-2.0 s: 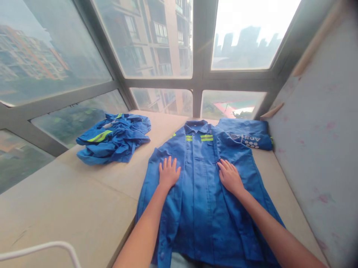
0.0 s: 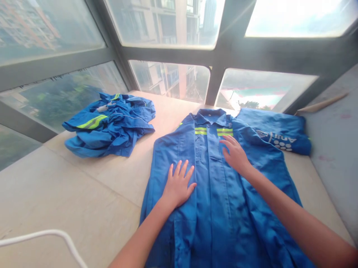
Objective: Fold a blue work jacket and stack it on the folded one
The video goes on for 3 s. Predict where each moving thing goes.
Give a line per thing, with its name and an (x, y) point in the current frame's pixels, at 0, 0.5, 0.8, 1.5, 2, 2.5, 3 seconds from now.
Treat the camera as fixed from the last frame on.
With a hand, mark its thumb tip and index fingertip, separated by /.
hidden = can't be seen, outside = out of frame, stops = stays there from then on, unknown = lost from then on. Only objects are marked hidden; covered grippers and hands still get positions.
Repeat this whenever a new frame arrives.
blue work jacket with yellow stripes: (213, 182) (213, 170) (208, 165) (212, 170) (210, 170) stops
left hand: (194, 180)/(193, 165) (190, 170)/(191, 158) (186, 169)/(186, 155) (159, 222)/(158, 206) (140, 209)/(143, 194) (183, 206)/(182, 188) (185, 203)/(185, 186)
right hand: (225, 148)/(218, 141) (234, 167)/(230, 157) (230, 159)/(226, 150) (230, 159)/(227, 151) (230, 159)/(226, 151) (230, 159)/(227, 151) (248, 213)/(241, 195)

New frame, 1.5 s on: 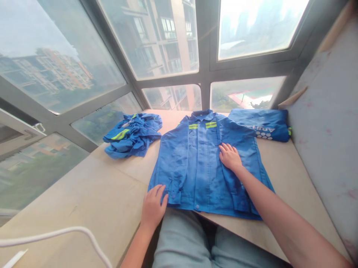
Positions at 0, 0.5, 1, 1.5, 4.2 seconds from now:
blue work jacket with yellow stripes: (204, 160) (202, 160) (201, 160) (200, 161) (184, 165)
left hand: (165, 195)/(165, 187) (153, 187)/(155, 179) (182, 186)/(182, 175) (185, 185)/(185, 174) (191, 204)/(189, 186)
right hand: (221, 153)/(219, 147) (221, 153)/(219, 147) (221, 152)/(219, 146) (232, 190)/(228, 178) unknown

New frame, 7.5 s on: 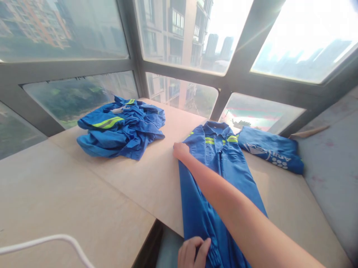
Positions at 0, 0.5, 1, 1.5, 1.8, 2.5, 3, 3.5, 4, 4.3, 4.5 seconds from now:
blue work jacket with yellow stripes: (215, 190) (222, 189) (224, 187) (217, 174) (215, 171) (219, 173) (221, 175) (219, 176) (223, 182) (227, 179) (230, 183)
right hand: (175, 152)/(174, 149) (222, 149)/(218, 140) (202, 153)/(201, 145) (199, 143)/(200, 136) (198, 138)/(198, 133) (200, 140)/(199, 135) (204, 164)/(202, 155) (197, 151)/(200, 143) (222, 173)/(216, 162) (245, 227)/(235, 211) (248, 244)/(237, 222)

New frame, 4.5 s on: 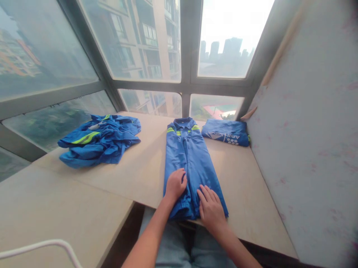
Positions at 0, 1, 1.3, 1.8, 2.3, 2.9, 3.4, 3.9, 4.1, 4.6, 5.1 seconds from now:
left hand: (186, 176)/(188, 172) (179, 223)/(191, 212) (175, 226)/(190, 210) (184, 203)/(189, 194) (195, 184)/(198, 173) (195, 184)/(198, 173) (195, 185)/(198, 174) (178, 172)/(180, 170) (165, 163)/(173, 164) (173, 167)/(171, 166) (179, 167)/(178, 156)
right hand: (202, 202)/(196, 190) (203, 225)/(198, 208) (196, 231)/(190, 217) (192, 223)/(186, 215) (189, 222)/(185, 217) (190, 224)/(185, 216) (194, 216)/(190, 212) (187, 153)/(189, 154) (190, 135)/(189, 134) (211, 159)/(212, 155) (203, 163)/(200, 156)

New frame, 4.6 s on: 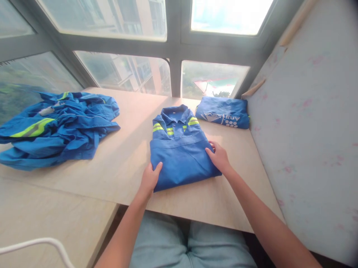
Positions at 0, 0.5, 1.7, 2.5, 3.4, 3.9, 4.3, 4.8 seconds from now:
blue work jacket with yellow stripes: (181, 150) (182, 150) (181, 154) (179, 145) (176, 150) (188, 158) (218, 112) (223, 104)
left hand: (162, 161)/(160, 159) (169, 161)/(168, 148) (153, 159)/(162, 155) (156, 152)/(157, 156) (153, 153)/(146, 159) (166, 161)/(160, 154) (194, 111)/(190, 103) (203, 109)/(199, 108)
right hand: (206, 148)/(208, 143) (198, 154)/(194, 145) (208, 152)/(200, 151) (201, 139)/(201, 139) (196, 142)/(198, 145) (211, 155)/(212, 153) (242, 114)/(243, 112) (242, 111)/(245, 111)

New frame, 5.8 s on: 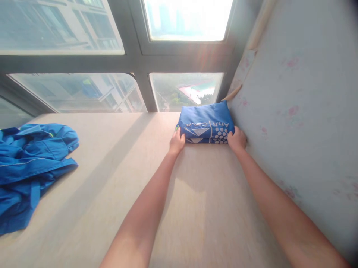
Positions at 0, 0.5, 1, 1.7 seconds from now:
crumpled blue work jacket with yellow stripes: (29, 165) (29, 165) outside outside
left hand: (184, 135)/(181, 127) (106, 173)/(104, 160) outside/(7, 194) (161, 249)/(168, 228)
right hand: (232, 132)/(235, 127) (226, 161)/(229, 151) (224, 169)/(222, 161) (223, 198)/(216, 187)

